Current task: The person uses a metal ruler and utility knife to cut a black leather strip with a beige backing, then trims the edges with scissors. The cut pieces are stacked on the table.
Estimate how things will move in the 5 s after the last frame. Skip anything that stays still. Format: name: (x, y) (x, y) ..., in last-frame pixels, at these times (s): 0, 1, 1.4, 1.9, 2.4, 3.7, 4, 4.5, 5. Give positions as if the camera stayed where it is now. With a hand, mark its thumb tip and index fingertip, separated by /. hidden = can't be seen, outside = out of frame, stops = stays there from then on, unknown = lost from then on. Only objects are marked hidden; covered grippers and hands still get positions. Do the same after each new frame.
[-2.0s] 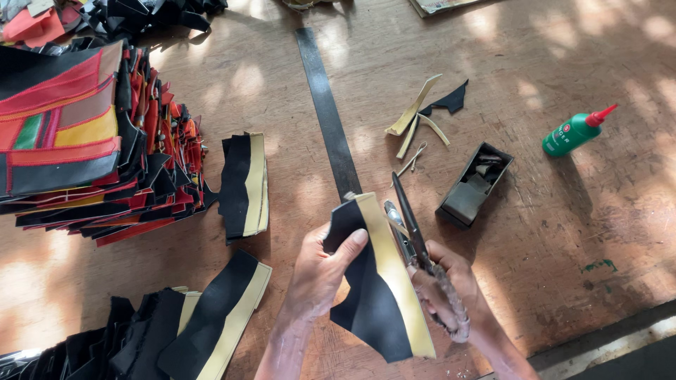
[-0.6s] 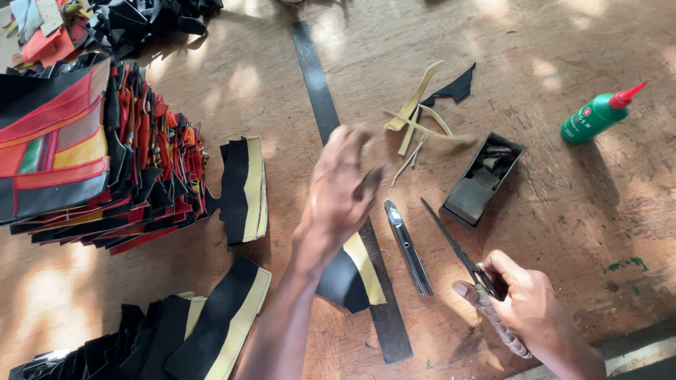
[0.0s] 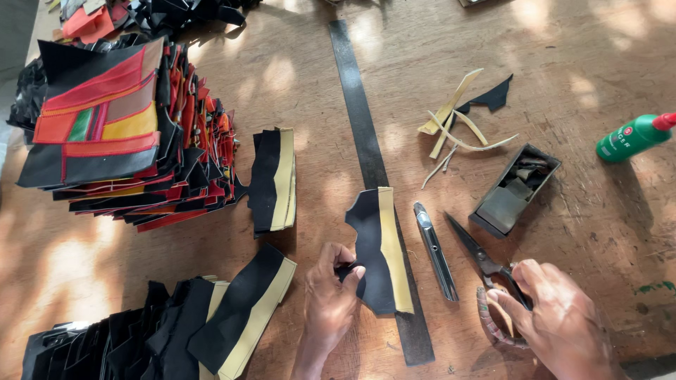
large scissors with wrapped handles: (489, 267) (510, 257) stops
long metal ruler: (374, 179) (374, 179) (374, 179) (374, 179) (388, 178) (366, 166) stops
silver utility knife: (435, 251) (435, 251) (422, 212) (467, 236) stops
black leather piece with beige strip and pointed edge: (380, 251) (274, 182) (274, 182) (274, 182) (274, 182) (380, 242) (387, 235) (408, 237) (390, 248)
straight black leather piece with beige strip: (245, 312) (258, 288) (308, 319) (344, 278) (361, 269) (290, 238) stops
narrow black leather piece with beige strip: (272, 180) (272, 180) (272, 180) (272, 180) (272, 180) (272, 180) (272, 178) (336, 170) (290, 182)
left hand: (364, 269)/(352, 264) (290, 314)/(243, 275) (308, 290)/(297, 289) (342, 294)/(333, 255) (361, 300)/(345, 240) (392, 319)/(384, 270) (301, 208)/(253, 198) (337, 211)/(325, 187) (305, 215)/(284, 201)
right hand: (490, 290)/(518, 272) (302, 213)/(304, 176) (429, 248)/(419, 223) (394, 317)/(419, 247) (430, 302)/(458, 289) (422, 250)/(401, 235) (400, 240)/(397, 223) (423, 244)/(422, 224) (410, 251)/(401, 233)

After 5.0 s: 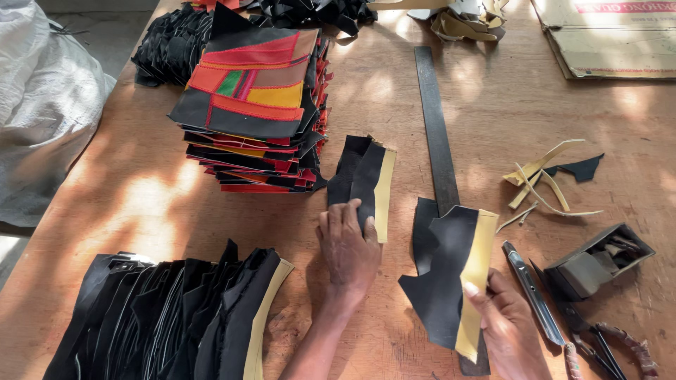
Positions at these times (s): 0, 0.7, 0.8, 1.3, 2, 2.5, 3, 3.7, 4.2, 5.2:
large scissors with wrapped handles: (576, 322) (576, 322) (576, 322) (576, 322) (576, 322) (553, 338) (549, 355) (510, 332) (502, 334) (513, 336)
black leather piece with beige strip and pointed edge: (454, 280) (468, 289) (469, 289) (394, 263) (452, 279) stops
wide black leather piece with beige strip: (343, 179) (388, 192) (393, 200) (323, 202) (496, 293) (492, 262) (465, 211) (491, 206) (485, 208) (503, 245)
narrow black leather piece with beige strip: (370, 188) (407, 199) (404, 234) (428, 217) stops
left hand: (373, 223)/(356, 204) (386, 234)/(390, 205) (392, 258)/(384, 224) (313, 235)/(315, 208) (490, 285)/(492, 278) (513, 290)/(495, 242) (503, 261)/(467, 218) (533, 268)/(505, 207) (522, 266)/(500, 218) (521, 276)/(508, 232)
right hand: (470, 289)/(461, 269) (481, 298)/(478, 277) (484, 298)/(479, 275) (402, 284)/(401, 288) (535, 340)/(537, 314) outside outside (503, 377)/(490, 342) (487, 354)/(486, 360) (503, 358)/(486, 339)

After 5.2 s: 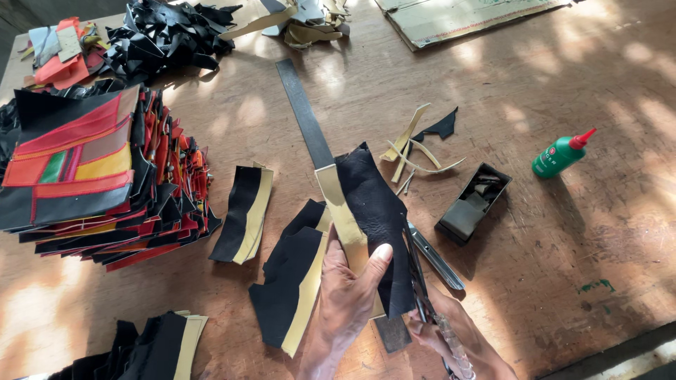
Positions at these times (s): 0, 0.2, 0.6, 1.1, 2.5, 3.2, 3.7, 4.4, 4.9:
large scissors with wrapped handles: (423, 299) (425, 300) (424, 293) (426, 289) (439, 276) (427, 269) (427, 260) (418, 273) (414, 278)
black leather piece with beige strip and pointed edge: (289, 287) (289, 287) (289, 287) (289, 287) (289, 287) (289, 287) (289, 287) (284, 300) (277, 224)
wide black leather piece with beige strip: (367, 227) (370, 234) (367, 239) (380, 253) (404, 280) (333, 265) (244, 203) (239, 211) (239, 211)
left hand: (387, 249)/(371, 213) (393, 256)/(374, 218) (380, 239)/(374, 237) (389, 241)/(393, 240) (409, 235)/(417, 241) (310, 244)/(307, 223) (255, 235)/(223, 217) (313, 259)/(303, 243) (309, 243)/(303, 218)
right hand: (412, 324)/(407, 309) (412, 315)/(404, 271) (413, 320)/(419, 323) (401, 304)/(396, 282) (423, 288)/(420, 297) (414, 298)/(417, 299) (414, 293)/(417, 295) (409, 306)/(407, 296) (400, 310)/(405, 310)

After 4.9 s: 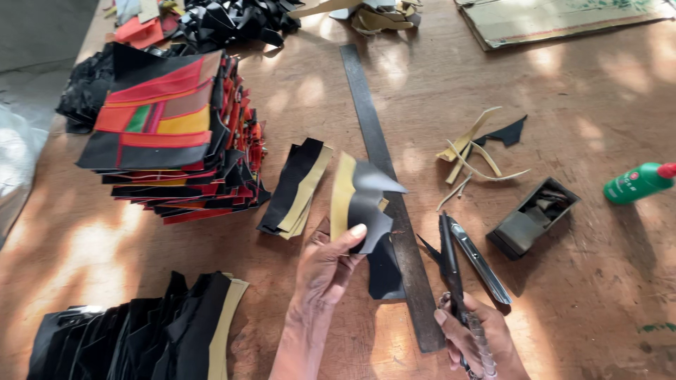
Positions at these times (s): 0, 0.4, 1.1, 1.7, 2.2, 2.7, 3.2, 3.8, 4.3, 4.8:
large scissors with wrapped handles: (454, 283) (461, 282) (460, 286) (460, 288) (459, 293) (462, 291) (465, 290) (458, 297) (456, 288) (456, 289)
black leather piece with beige strip and pointed edge: (359, 203) (364, 198) (400, 203) (392, 194) (397, 202) (404, 205) (416, 217) (416, 227) (418, 236) (420, 251)
left hand: (360, 229)/(356, 204) (398, 225)/(387, 210) (417, 222)/(413, 207) (431, 232)/(417, 214) (426, 225)/(414, 217) (430, 242)/(419, 236) (437, 254)/(429, 235) (424, 236)/(421, 221) (428, 253)/(427, 236) (429, 270)/(426, 253)
right hand: (435, 312)/(439, 313) (453, 324)/(441, 308) (447, 312)/(459, 328) (446, 315)/(453, 321) (451, 322)/(452, 330) (454, 320)/(456, 328) (450, 308)/(450, 322) (450, 313)/(446, 315) (454, 319)/(454, 293) (445, 316)/(448, 319)

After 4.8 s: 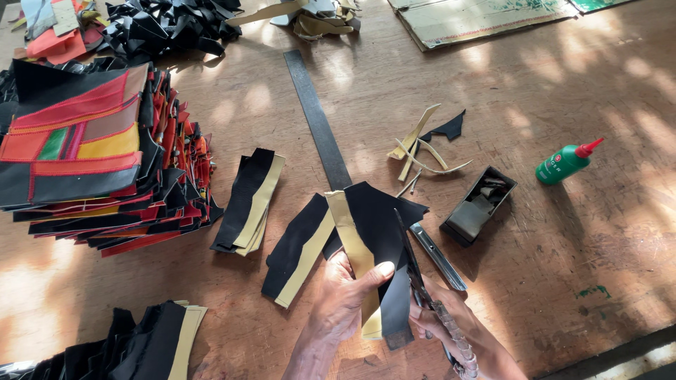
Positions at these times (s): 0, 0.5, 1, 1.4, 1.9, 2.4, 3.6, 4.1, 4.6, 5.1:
large scissors with wrapped handles: (417, 283) (425, 281) (422, 283) (430, 287) (436, 290) (441, 275) (453, 259) (463, 250) (460, 254) (393, 245)
black leather piece with beige strip and pointed edge: (373, 253) (385, 253) (381, 260) (389, 269) (401, 283) (405, 292) (244, 197) (248, 182) (256, 185) (254, 178)
wide black leather piece with beige strip: (248, 201) (248, 201) (248, 201) (248, 201) (248, 201) (248, 201) hidden (229, 199) hidden hidden
small stack of black and beige leather pieces: hidden hidden hidden hidden hidden hidden (268, 171) (251, 170) (229, 169) (220, 173)
left hand: (388, 270)/(384, 252) (386, 232)/(384, 232) (379, 221)/(381, 221) (391, 231)/(395, 234) (402, 240)/(409, 242) (416, 251)/(423, 255) (282, 232)/(249, 219) (277, 231)/(261, 215) (258, 218)/(232, 200) (269, 200)/(241, 191)
right hand: (410, 311)/(413, 314) (423, 305)/(409, 282) (412, 300)/(403, 301) (410, 300)/(412, 309) (416, 298)/(418, 285) (428, 299)/(419, 295) (440, 280)/(438, 284) (448, 270)/(450, 276) (441, 267)/(443, 276) (379, 245)/(398, 260)

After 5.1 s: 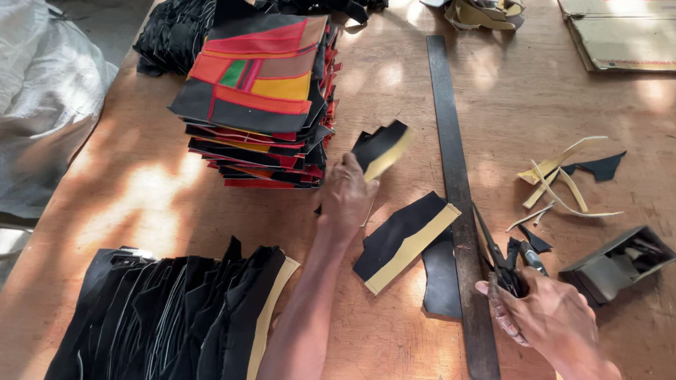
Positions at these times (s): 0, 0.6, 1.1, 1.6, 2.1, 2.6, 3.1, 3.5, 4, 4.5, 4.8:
large scissors with wrapped handles: (503, 272) (500, 271) (497, 268) (497, 269) (498, 266) (516, 262) (543, 280) (621, 266) (548, 279) (523, 270) (521, 268)
black leather piece with beige strip and pointed edge: (378, 156) (373, 145) (369, 140) (366, 94) (380, 143) (377, 158) stops
narrow black leather piece with beige strip: (406, 241) (406, 241) (406, 241) (406, 241) (406, 241) (429, 249) (466, 235) (489, 268) (464, 249) (380, 180) (382, 187)
small stack of black and beige leather pieces: (364, 142) (377, 216) (377, 216) (377, 216) (377, 216) (377, 216) (377, 216) (377, 216) (377, 216) hidden hidden
left hand: (377, 181)/(352, 164) (380, 182)/(352, 160) (366, 158)/(351, 144) (391, 144)/(367, 118) (390, 185)/(367, 158) (416, 242)/(423, 215) (443, 246)/(446, 229) (402, 239)/(431, 229) (451, 249)/(449, 234) (381, 173)/(347, 150) (384, 194)/(348, 167)
right hand: (487, 267)/(500, 289) (483, 281)/(510, 298) (491, 286)/(513, 291) (493, 284)/(509, 294) (492, 282)/(508, 289) (507, 285)/(520, 302) (506, 310)/(519, 292) (548, 289)/(571, 289) (515, 287)/(520, 294) (518, 307)/(541, 292) (520, 300)/(517, 280)

